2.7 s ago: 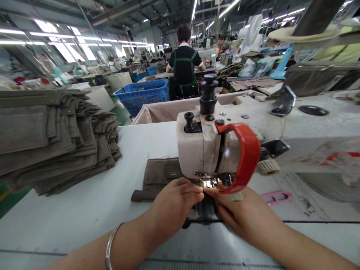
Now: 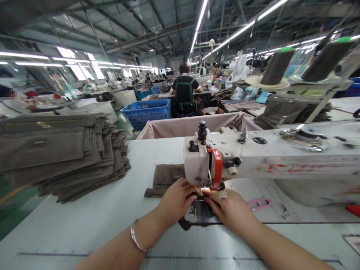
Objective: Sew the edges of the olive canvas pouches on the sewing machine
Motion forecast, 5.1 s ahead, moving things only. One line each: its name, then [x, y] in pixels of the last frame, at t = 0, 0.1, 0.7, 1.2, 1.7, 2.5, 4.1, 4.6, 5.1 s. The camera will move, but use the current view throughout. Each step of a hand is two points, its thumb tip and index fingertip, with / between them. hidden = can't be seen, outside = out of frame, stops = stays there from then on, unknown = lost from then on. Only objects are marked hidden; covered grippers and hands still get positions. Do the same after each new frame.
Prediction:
olive canvas pouch: [172, 179] [170, 182] outside outside outside outside hidden hidden hidden
olive canvas pouch: [45, 143] [45, 143] [45, 143] [45, 143] [45, 143] [45, 143] [45, 143] [60, 140] [162, 250]
left hand: [196, 195]/[201, 193] [193, 205]/[198, 204] outside outside outside outside outside [42, 143]/[40, 135] [170, 266]/[168, 239]
right hand: [210, 198]/[203, 192] [207, 205]/[202, 200] outside outside outside outside unknown

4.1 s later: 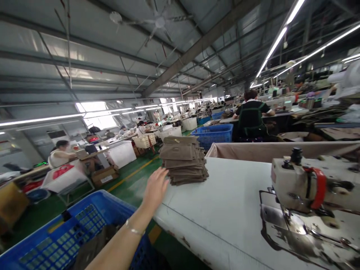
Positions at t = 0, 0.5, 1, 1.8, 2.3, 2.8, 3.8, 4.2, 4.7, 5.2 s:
olive canvas pouch: [178, 149] [179, 148] [250, 254] outside outside outside [254, 221] [252, 218] stops
left hand: [164, 181]/[166, 172] [180, 149]/[179, 145] [262, 264]/[256, 243] outside outside outside [282, 211]/[283, 211] [283, 230]/[295, 227] [284, 230]/[298, 229] [285, 230]/[298, 228]

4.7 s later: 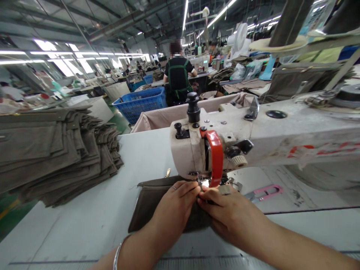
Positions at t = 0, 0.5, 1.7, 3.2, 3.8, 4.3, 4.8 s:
olive canvas pouch: [168, 204] [167, 202] [166, 200] [169, 188] stops
left hand: [194, 198]/[204, 190] [195, 197]/[204, 189] [200, 212]/[210, 204] [200, 213]/[206, 206] [201, 211]/[209, 207] [200, 210]/[207, 210] [191, 208]/[203, 201]
right hand: [211, 210]/[196, 204] [210, 212]/[198, 207] [216, 234]/[204, 232] [219, 229]/[206, 228] [224, 229]/[214, 231] [224, 227]/[216, 233] [256, 194]/[247, 190]

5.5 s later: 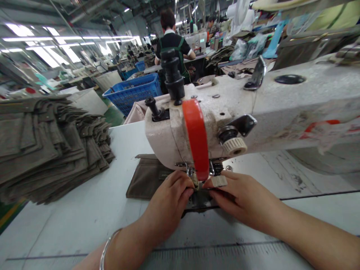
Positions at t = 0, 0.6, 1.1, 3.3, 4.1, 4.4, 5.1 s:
left hand: [191, 188]/[197, 194] [191, 189]/[197, 193] [193, 189]/[200, 191] [198, 196]/[204, 191] [197, 193]/[202, 193] [195, 192]/[200, 191] [195, 193]/[200, 191]
right hand: [215, 191]/[208, 193] [213, 192]/[205, 193] [211, 192]/[201, 192] [209, 208]/[198, 204] [214, 205]/[205, 205] [214, 202]/[201, 197] [212, 203]/[197, 195]

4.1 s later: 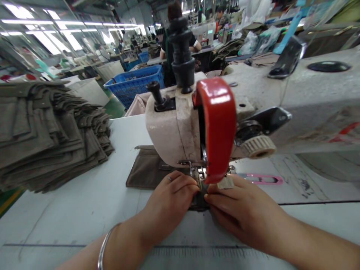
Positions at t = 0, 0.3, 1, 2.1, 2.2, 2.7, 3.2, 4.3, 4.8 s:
olive canvas pouch: [162, 170] [162, 170] [163, 168] [156, 169] [152, 176] [150, 183] [164, 223] [171, 214] [176, 223]
left hand: [197, 192]/[202, 192] [195, 191]/[200, 190] [195, 191]/[201, 190] [192, 176]/[197, 176] [193, 178]/[196, 177] [174, 184]/[187, 178] [179, 192]/[201, 183] [155, 199]/[147, 201] [149, 195]/[160, 201]
right hand: [214, 205]/[205, 205] [215, 202]/[201, 196] [213, 203]/[197, 193] [210, 196]/[197, 179] [210, 197]/[197, 180] [210, 196]/[199, 186] [205, 202]/[193, 184] [212, 207]/[190, 197] [205, 212]/[191, 208]

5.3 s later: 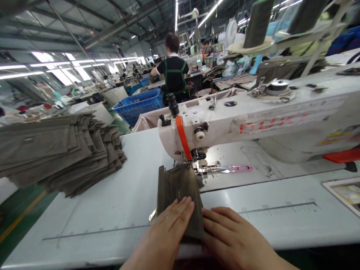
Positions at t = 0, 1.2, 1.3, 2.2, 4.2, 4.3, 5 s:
olive canvas pouch: [179, 201] [178, 196] [178, 194] [179, 197] [177, 187] stops
left hand: [175, 236]/[198, 207] [193, 222]/[199, 202] [194, 223]/[200, 209] [194, 229]/[202, 227] [191, 216]/[200, 207] [191, 215]/[200, 207] [193, 212]/[202, 213]

